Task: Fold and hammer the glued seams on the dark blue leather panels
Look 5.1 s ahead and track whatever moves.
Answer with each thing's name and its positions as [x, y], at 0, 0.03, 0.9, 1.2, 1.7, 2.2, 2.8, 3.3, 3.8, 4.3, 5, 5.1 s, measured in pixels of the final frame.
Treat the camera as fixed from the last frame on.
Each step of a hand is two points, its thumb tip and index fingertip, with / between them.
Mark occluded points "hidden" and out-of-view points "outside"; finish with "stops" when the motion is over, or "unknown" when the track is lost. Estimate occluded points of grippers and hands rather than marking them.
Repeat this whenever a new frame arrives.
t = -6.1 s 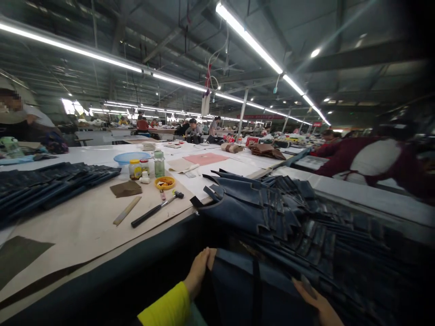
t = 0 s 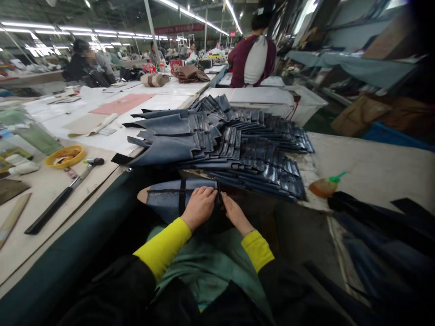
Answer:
flat wooden folding stick with pale tip: hidden hidden [208, 191] [199, 192] [186, 191] [185, 195] [184, 195] [182, 193] [181, 191] [180, 190] hidden hidden
left hand: [215, 200]/[219, 192] [215, 199]/[219, 192] [200, 201]/[206, 193] [191, 201]/[196, 192] [181, 201]/[184, 191] [176, 204]/[178, 192] [176, 198]/[179, 196] [175, 201]/[181, 197] [176, 204]/[182, 194] [172, 204]/[175, 193] [156, 200]/[157, 193] [153, 200]/[154, 193]
right hand: [223, 196]/[219, 194] [223, 196]/[219, 194] [209, 195]/[205, 191] [200, 197]/[198, 193] [188, 197]/[184, 191] [188, 200]/[184, 194] [185, 197]/[182, 196] [184, 196]/[182, 195] [183, 192]/[180, 190] [182, 193]/[177, 189] [160, 198]/[157, 195] [157, 198]/[154, 195]

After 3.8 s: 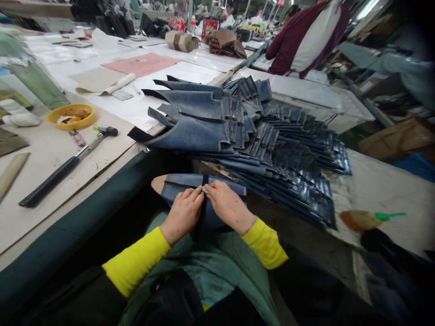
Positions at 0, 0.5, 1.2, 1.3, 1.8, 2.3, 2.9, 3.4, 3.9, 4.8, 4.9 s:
dark blue leather panel: [204, 197] [203, 201] [203, 199] [203, 199] [202, 198] [202, 207] [200, 210] [202, 209] [207, 211] [210, 211] [205, 208]
small hammer with black handle: [71, 164] [71, 164] [71, 164] [71, 164] [71, 164] [71, 164] [71, 164] [73, 160] [84, 159] [148, 197] [136, 188]
flat wooden folding stick with pale tip: [206, 190] [205, 190] hidden hidden hidden [198, 191] [225, 191] [205, 193] [209, 198] [213, 209] [208, 209]
left hand: [198, 205]/[206, 195] [195, 205]/[199, 193] [175, 195]/[176, 186] [172, 195]/[173, 185] [162, 192]/[164, 181] [165, 194]/[171, 183] [161, 200]/[164, 187] [58, 179]/[48, 178] [68, 174]/[67, 172] [134, 233]/[141, 226] [122, 230]/[132, 223]
right hand: [208, 193]/[203, 189] [207, 194]/[202, 188] [181, 194]/[177, 189] [178, 194]/[173, 188] [168, 189]/[164, 186] [199, 191]/[196, 186] [227, 177]/[218, 176] [207, 200]/[203, 190] [217, 199]/[203, 195] [219, 221]/[214, 207] [215, 219]/[210, 206]

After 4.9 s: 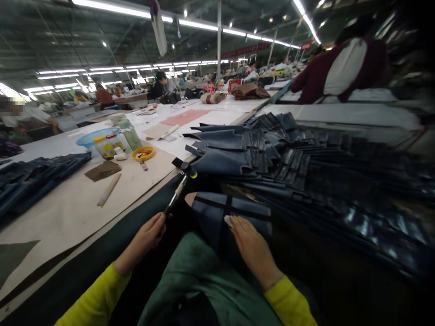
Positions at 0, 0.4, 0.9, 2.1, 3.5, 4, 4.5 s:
small hammer with black handle: [177, 196] [179, 204] [187, 215] [203, 212] [224, 207] [239, 212] [198, 200]
left hand: [168, 218]/[172, 220] [167, 223]/[168, 226] [177, 226]/[177, 228] [190, 229]/[192, 225] [215, 224]/[214, 227] [228, 223]/[226, 229] [195, 225]/[196, 223]
right hand: [235, 230]/[232, 219] [236, 230]/[233, 219] [238, 230]/[232, 218] [240, 234]/[232, 219] stops

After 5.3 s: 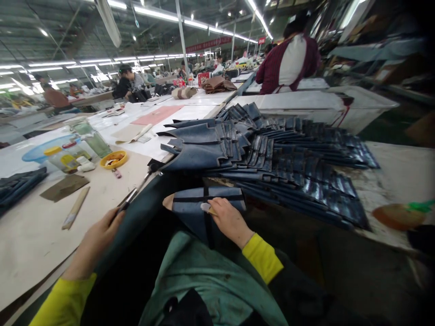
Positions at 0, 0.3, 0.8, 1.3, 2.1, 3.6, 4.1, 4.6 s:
dark blue leather panel: [205, 209] [205, 207] [207, 201] [206, 201] [208, 205] outside outside outside
small hammer with black handle: [130, 197] [119, 201] [94, 209] stops
flat wooden folding stick with pale tip: [209, 209] [205, 207] [206, 211] [203, 213] [246, 194] hidden hidden hidden
right hand: [213, 211]/[208, 201] [207, 211]/[206, 203] [208, 213]/[205, 203] [208, 213]/[204, 202] [242, 198]/[244, 203] unknown

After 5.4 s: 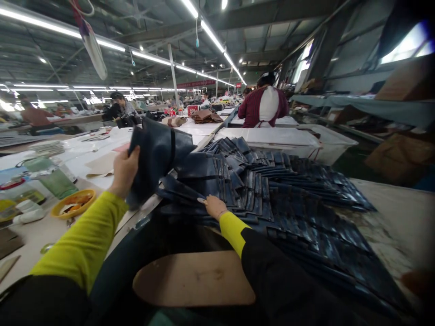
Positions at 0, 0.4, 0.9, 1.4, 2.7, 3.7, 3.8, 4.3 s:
dark blue leather panel: [158, 158] [66, 96] outside [126, 236] [203, 299] outside outside outside
flat wooden folding stick with pale tip: [203, 201] [200, 193] [206, 193] [220, 194] [227, 221] [261, 310] [262, 311] [258, 312]
left hand: [139, 149]/[136, 159] outside unknown
right hand: [207, 203]/[206, 203] [196, 198]/[197, 200] [212, 171]/[204, 172] [195, 212]/[195, 195] [230, 230]/[229, 232] [270, 316]/[256, 303] [271, 320]/[255, 303] [271, 323]/[252, 298]

